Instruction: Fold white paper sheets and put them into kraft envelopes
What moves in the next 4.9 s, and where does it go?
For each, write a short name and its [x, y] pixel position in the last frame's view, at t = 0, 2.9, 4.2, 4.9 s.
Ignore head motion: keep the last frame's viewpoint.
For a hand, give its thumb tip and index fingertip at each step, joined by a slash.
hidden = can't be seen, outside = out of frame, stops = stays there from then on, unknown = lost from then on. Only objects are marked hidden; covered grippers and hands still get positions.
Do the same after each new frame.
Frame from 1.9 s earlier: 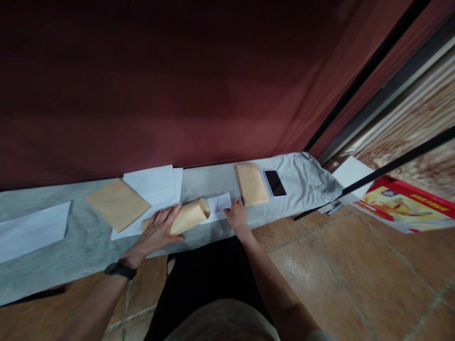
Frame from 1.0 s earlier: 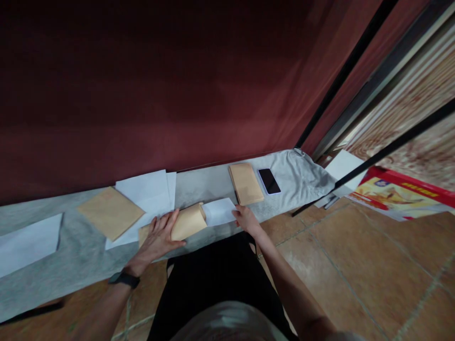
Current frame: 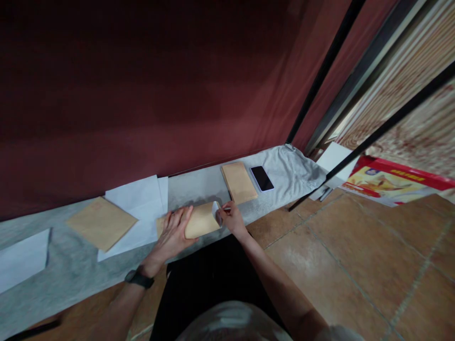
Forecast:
kraft envelope: [188, 223] [199, 200] stops
left hand: [197, 237]/[191, 207] [200, 216]/[198, 212] [212, 201]/[214, 190] [206, 234]/[211, 221]
right hand: [218, 211]/[220, 208] [219, 213]/[220, 215] [210, 220]/[206, 219] [202, 208]/[198, 199]

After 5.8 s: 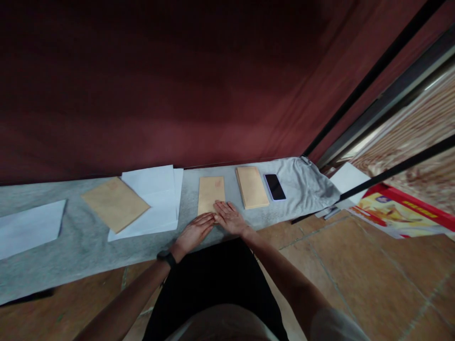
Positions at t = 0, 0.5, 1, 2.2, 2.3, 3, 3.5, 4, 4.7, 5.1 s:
left hand: [213, 228]/[219, 221] [210, 226]/[215, 222] [208, 222]/[211, 219] [226, 194]/[225, 185] [225, 196]/[225, 186] [214, 235]/[218, 220] [220, 237]/[221, 223] [220, 235]/[221, 221] [214, 224]/[218, 216] [225, 203]/[225, 192]
right hand: [216, 218]/[213, 206] [222, 223]/[217, 218] [213, 230]/[210, 220] [220, 232]/[217, 220] [220, 232]/[217, 221] [220, 231]/[217, 220] [215, 208]/[215, 197] [216, 199]/[218, 189] [217, 234]/[217, 220] [216, 234]/[214, 222]

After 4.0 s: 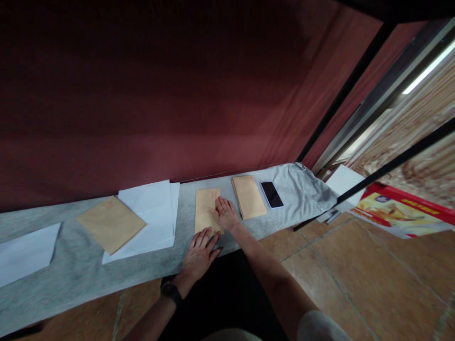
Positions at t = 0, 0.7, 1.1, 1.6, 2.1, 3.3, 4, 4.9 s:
left hand: [218, 249]/[219, 234] [212, 238]/[216, 229] [223, 214]/[222, 204] [210, 211]/[205, 201] unknown
right hand: [213, 211]/[215, 201] [215, 249]/[214, 233] [214, 248]/[212, 236] [214, 248]/[212, 234] [212, 245]/[212, 232] [218, 247]/[216, 233] [218, 246]/[215, 232] [222, 238]/[224, 222]

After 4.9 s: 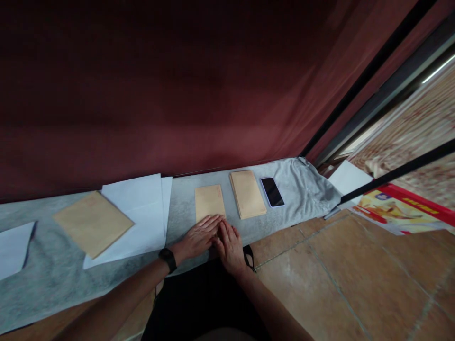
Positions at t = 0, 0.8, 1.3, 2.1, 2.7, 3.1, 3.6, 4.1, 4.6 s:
left hand: [218, 238]/[226, 222] [213, 263]/[222, 241] [213, 265]/[221, 241] [209, 265]/[211, 242] [216, 264]/[213, 240] [218, 267]/[214, 240] [215, 268]/[211, 241] [212, 263]/[211, 240] [218, 231]/[219, 215]
right hand: [218, 242]/[220, 224] [210, 209]/[215, 196] [214, 226]/[213, 211] [218, 257]/[218, 237] [222, 254]/[218, 239] [221, 255]/[217, 240] [227, 253]/[224, 238] [212, 252]/[211, 236] [218, 249]/[216, 234]

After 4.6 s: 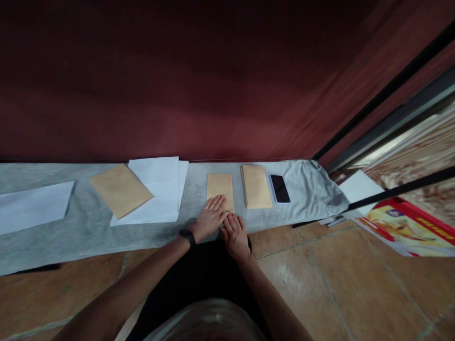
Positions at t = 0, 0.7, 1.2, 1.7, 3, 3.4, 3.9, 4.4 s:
kraft envelope: [220, 195] [220, 198] [219, 197] [219, 196] hidden [257, 186] stops
left hand: [225, 214]/[227, 201] [231, 193]/[231, 183] [215, 215]/[213, 203] [214, 215]/[211, 212] [229, 221]/[226, 220] [206, 218]/[205, 211] [176, 214]/[170, 210] [168, 212]/[168, 217]
right hand: [223, 230]/[223, 217] [223, 229]/[222, 215] [228, 224]/[229, 212] [230, 221]/[234, 209] unknown

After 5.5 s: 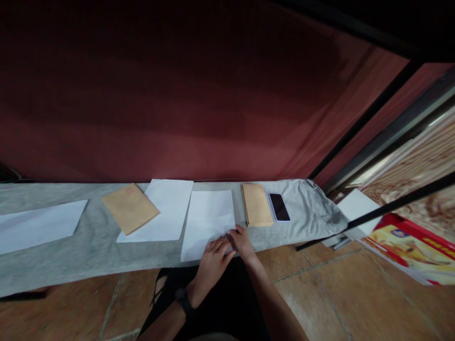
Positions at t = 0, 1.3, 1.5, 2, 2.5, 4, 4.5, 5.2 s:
white paper sheet: [209, 224] [215, 216] stops
left hand: [229, 250]/[231, 246] [211, 213]/[208, 203] [221, 211]/[222, 202] [213, 222]/[212, 211] [204, 248]/[212, 237] [192, 232]/[189, 221] [194, 231]/[190, 220] [211, 230]/[213, 217]
right hand: [229, 229]/[229, 232] [220, 220]/[224, 208] [221, 220]/[224, 209] [221, 219]/[224, 208] [229, 226]/[225, 217] [238, 228]/[239, 219] [237, 226]/[239, 217] [217, 229]/[217, 217]

